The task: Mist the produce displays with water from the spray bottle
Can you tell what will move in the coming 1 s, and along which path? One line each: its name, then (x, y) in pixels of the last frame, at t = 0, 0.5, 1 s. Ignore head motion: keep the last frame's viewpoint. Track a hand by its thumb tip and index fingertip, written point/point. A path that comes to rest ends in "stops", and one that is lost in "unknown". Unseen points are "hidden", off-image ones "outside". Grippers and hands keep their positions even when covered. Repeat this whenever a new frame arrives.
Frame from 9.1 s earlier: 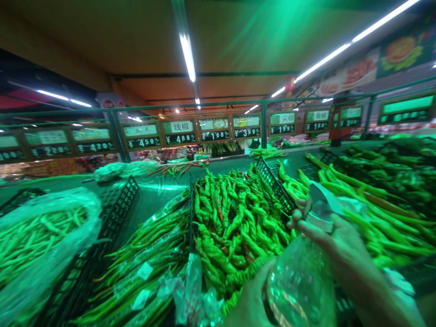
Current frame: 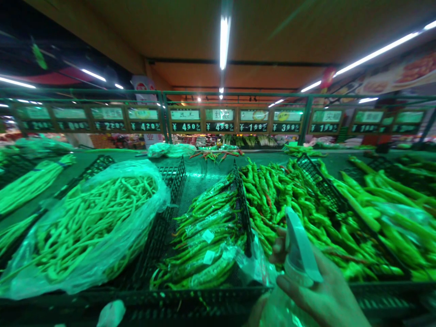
clear plastic spray bottle: (294, 282) (292, 280) (285, 282)
right hand: (275, 271)/(277, 244) (273, 268)/(272, 236) (264, 270)/(266, 243)

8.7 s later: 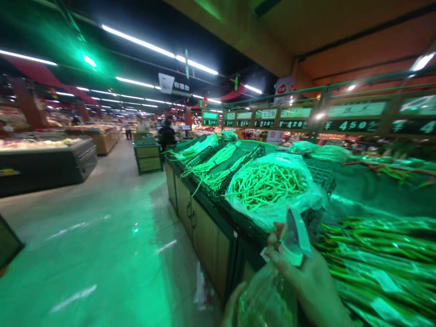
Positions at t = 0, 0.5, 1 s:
clear plastic spray bottle: (276, 280) (255, 227) (243, 205)
right hand: (268, 247)/(273, 232) (254, 204)/(258, 198) (243, 182)/(249, 180)

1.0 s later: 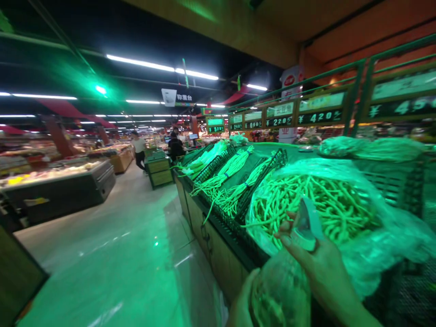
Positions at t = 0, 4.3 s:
clear plastic spray bottle: (287, 272) (167, 166)
right hand: (282, 232)/(287, 219) (169, 159)/(176, 159)

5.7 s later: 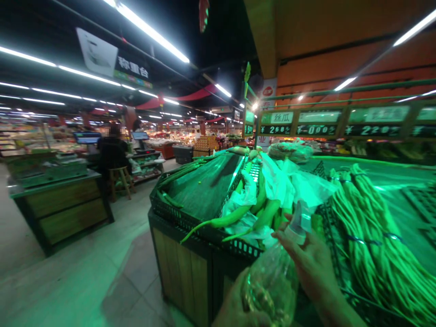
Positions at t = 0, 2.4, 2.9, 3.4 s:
clear plastic spray bottle: (278, 271) (276, 287) (237, 273) (205, 266)
right hand: (275, 228)/(281, 219) (275, 252)/(279, 242) (233, 243)/(245, 226) (198, 237)/(212, 221)

